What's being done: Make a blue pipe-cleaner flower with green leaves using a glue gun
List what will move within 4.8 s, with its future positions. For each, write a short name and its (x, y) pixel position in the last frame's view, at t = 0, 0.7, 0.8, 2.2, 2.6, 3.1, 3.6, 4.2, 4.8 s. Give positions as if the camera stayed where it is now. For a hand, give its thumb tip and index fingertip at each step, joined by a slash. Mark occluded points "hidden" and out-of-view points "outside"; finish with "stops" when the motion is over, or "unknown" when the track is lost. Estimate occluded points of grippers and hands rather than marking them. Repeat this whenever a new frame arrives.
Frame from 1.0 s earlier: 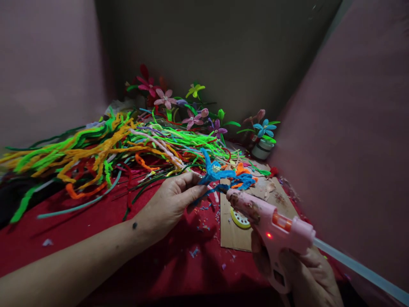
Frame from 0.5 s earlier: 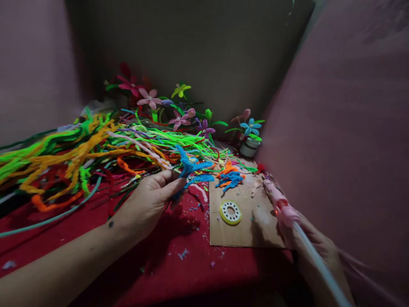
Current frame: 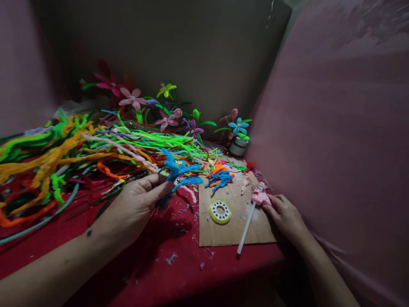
blue pipe-cleaner flower: (175, 173) (181, 179) (182, 179) (183, 189) (188, 195) (189, 190) (190, 176) (191, 173) (170, 175)
left hand: (178, 184)/(177, 178) (183, 192)/(184, 189) (183, 192)/(185, 189) (181, 214)/(180, 210) (181, 218)/(176, 214) (183, 212)/(178, 209) (174, 194)/(187, 181) (164, 189)/(170, 171) (168, 191)/(165, 191)
right hand: (267, 204)/(264, 198) (182, 198)/(179, 197) (181, 195)/(181, 195) (179, 207)/(178, 204) (182, 213)/(179, 219) (179, 206)/(183, 209) (185, 193)/(178, 199) (186, 187)/(184, 196) (162, 191)/(159, 195)

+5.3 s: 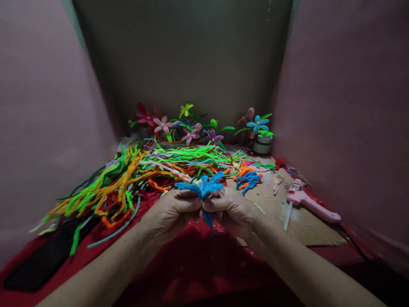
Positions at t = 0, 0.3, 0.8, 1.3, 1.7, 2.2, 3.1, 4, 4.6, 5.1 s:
blue pipe-cleaner flower: (204, 188) (207, 187) (207, 186) (191, 170) (201, 182) (205, 184) (203, 182) (209, 190) (212, 192) (210, 196)
yellow tape roll with white core: (264, 211) (264, 211) (264, 211) (264, 211) (256, 209) (232, 201) hidden hidden hidden hidden
left hand: (206, 202)/(205, 203) (211, 202)/(208, 203) (211, 199)/(208, 199) (197, 179)/(193, 179) (203, 188)/(202, 186) (211, 195)/(212, 187) (204, 192)/(208, 186) (216, 199)/(215, 204) (217, 205)/(214, 205) (216, 211)/(212, 211)
right hand: (202, 209)/(208, 204) (210, 209)/(214, 195) (209, 204)/(214, 192) (240, 202)/(239, 201) (256, 213)/(246, 198) (231, 204)/(226, 187) (221, 190)/(220, 196) (213, 195)/(214, 207) (213, 201)/(209, 199) (213, 207)/(207, 208)

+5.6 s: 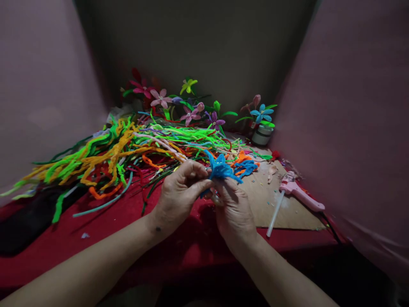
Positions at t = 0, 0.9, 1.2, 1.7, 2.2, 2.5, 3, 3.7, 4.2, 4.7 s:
blue pipe-cleaner flower: (219, 169) (218, 170) (218, 169) (218, 173) (218, 168) (221, 171) (221, 178) (218, 171) (212, 153) (216, 150)
yellow tape roll with white core: (217, 199) hidden hidden (219, 202) hidden hidden hidden (226, 199) hidden hidden
left hand: (213, 181)/(206, 177) (209, 186)/(212, 182) (208, 184)/(211, 184) (212, 187)/(210, 186) (211, 194)/(214, 189) (209, 185)/(211, 187) (212, 190)/(208, 198) (213, 187)/(208, 200) (212, 167)/(208, 184) (216, 166)/(211, 177)
right hand: (213, 179)/(210, 176) (212, 180)/(211, 188) (213, 183)/(212, 181) (216, 184)/(211, 183) (215, 180)/(216, 172) (214, 181)/(213, 178) (219, 189)/(214, 184) (216, 184)/(214, 180) (211, 165)/(210, 167) (218, 163)/(214, 161)

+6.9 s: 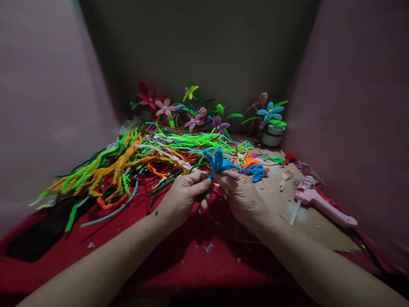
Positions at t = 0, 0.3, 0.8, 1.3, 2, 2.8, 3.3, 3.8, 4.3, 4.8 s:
blue pipe-cleaner flower: (218, 164) (218, 164) (217, 165) (216, 164) (218, 164) (219, 166) (228, 162) (223, 164) (218, 167) (220, 167)
right hand: (216, 175)/(216, 184) (213, 177)/(209, 175) (211, 178)/(209, 177) (213, 177)/(213, 183) (210, 180)/(208, 178) (213, 179)/(211, 177) (221, 170)/(226, 173) unknown

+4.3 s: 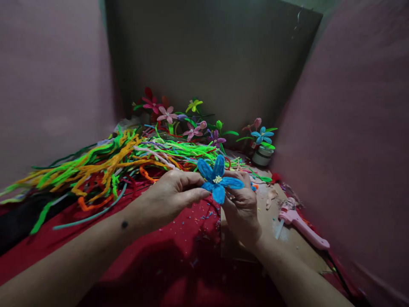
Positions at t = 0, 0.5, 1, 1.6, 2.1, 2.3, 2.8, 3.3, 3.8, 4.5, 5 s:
blue pipe-cleaner flower: (217, 180) (219, 180) (226, 180) (221, 184) (223, 184) (224, 182) (218, 191) (213, 201) (220, 189) (224, 187) (227, 188)
left hand: (212, 193)/(206, 205) (220, 193)/(213, 207) (226, 206)/(218, 204) (227, 206)/(216, 206) (218, 187)/(209, 207) (218, 192)/(211, 203) (227, 184)/(231, 175) (236, 193)/(225, 196) (222, 164)/(216, 171) (214, 164)/(216, 157) (237, 220)/(238, 168)
right hand: (216, 188)/(211, 192) (223, 187)/(217, 191) (229, 189)/(222, 191) (224, 192)/(218, 196) (224, 193)/(217, 197) (224, 192)/(215, 194) (217, 199)/(211, 206) (215, 202)/(214, 217) (221, 199)/(216, 204) (225, 197)/(218, 202) (225, 198)/(217, 199)

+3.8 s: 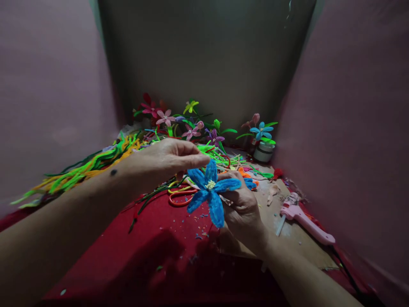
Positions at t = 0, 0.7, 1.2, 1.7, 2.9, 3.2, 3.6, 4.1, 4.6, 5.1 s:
blue pipe-cleaner flower: (210, 187) (216, 185) (217, 185) (219, 183) (220, 169) (221, 167) (219, 171) (220, 171) (219, 171) (215, 168)
left hand: (209, 162)/(206, 169) (202, 162)/(206, 156) (226, 215)/(228, 165) (227, 213)/(231, 161) (216, 180)/(214, 187) (215, 183)/(216, 187) (211, 189)/(207, 199) (213, 185)/(209, 196) (208, 188)/(206, 201) (210, 186)/(208, 192)
right hand: (213, 196)/(208, 201) (216, 194)/(209, 200) (216, 195)/(208, 196) (216, 194)/(211, 197) (219, 178)/(216, 179) (218, 180)/(218, 181) (214, 181)/(213, 177) (212, 184)/(213, 188) (211, 181)/(210, 178) (212, 182)/(209, 181)

